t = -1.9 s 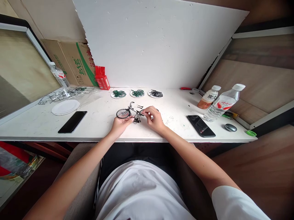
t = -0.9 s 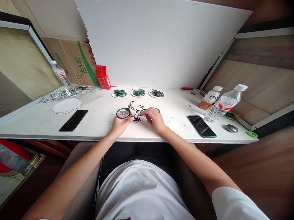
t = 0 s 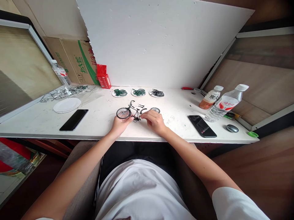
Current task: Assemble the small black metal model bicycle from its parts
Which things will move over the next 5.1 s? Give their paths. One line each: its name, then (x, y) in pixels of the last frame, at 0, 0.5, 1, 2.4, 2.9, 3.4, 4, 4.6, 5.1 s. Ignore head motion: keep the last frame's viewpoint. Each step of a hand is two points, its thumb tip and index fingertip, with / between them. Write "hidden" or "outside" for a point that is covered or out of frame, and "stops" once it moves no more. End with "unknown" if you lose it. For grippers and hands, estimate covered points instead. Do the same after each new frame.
right hand: (147, 116)/(140, 118) (150, 117)/(139, 119) (150, 117)/(139, 118) (140, 117)/(142, 118) (140, 117)/(143, 119) (139, 119)/(141, 120) stops

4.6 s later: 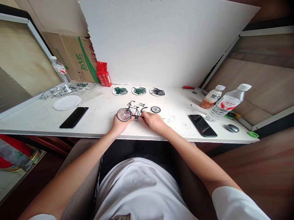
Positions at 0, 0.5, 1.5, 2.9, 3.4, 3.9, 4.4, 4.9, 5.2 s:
right hand: (140, 117)/(142, 118) (139, 118)/(143, 117) (139, 118)/(141, 120) (139, 118)/(141, 119) (138, 119)/(141, 121) (138, 117)/(139, 124) (138, 119)/(139, 120) (138, 120)/(140, 123) (138, 119)/(138, 124)

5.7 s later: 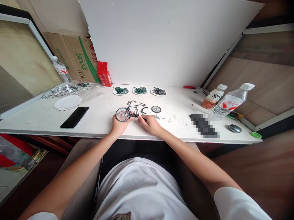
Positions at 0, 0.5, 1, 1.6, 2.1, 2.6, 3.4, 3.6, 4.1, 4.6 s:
right hand: (138, 117)/(139, 124) (143, 112)/(141, 113) (136, 120)/(137, 115) (136, 119)/(137, 118) stops

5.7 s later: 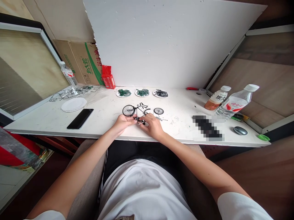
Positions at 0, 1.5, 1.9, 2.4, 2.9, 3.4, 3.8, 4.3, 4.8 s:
right hand: (141, 123)/(139, 120) (141, 123)/(140, 121) (141, 122)/(140, 117) (138, 122)/(144, 110) (140, 120)/(141, 118) (147, 116)/(143, 111) (148, 114)/(142, 110) (148, 115)/(144, 116) (150, 116)/(143, 117)

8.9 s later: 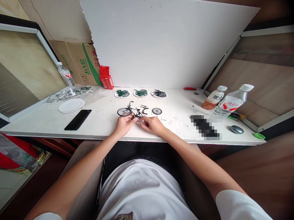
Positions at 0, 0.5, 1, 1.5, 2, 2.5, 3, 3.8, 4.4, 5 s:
black model bicycle frame with front wheel: (132, 112) (131, 112) (133, 113) (132, 111) (122, 107) (122, 106) (134, 109) (134, 112) (133, 110) (132, 112)
loose spoked model wheel: (157, 111) (157, 111) (157, 111) (156, 105) (140, 120) stops
left hand: (138, 118)/(135, 117) (137, 117)/(133, 116) (139, 119)/(135, 117) (138, 118)/(133, 115) (128, 112)/(124, 110) (126, 112)/(124, 109) (134, 119)/(134, 115) (139, 119)/(137, 115) (134, 116)/(133, 113) (133, 114)/(133, 112)
right hand: (140, 123)/(140, 122) (150, 111)/(149, 111) (155, 111)/(158, 110) (158, 107)/(157, 107) (141, 122)/(139, 122) (142, 118)/(141, 117) (141, 116)/(141, 119) (140, 119)/(139, 120) (146, 119)/(149, 121) (149, 117)/(150, 121)

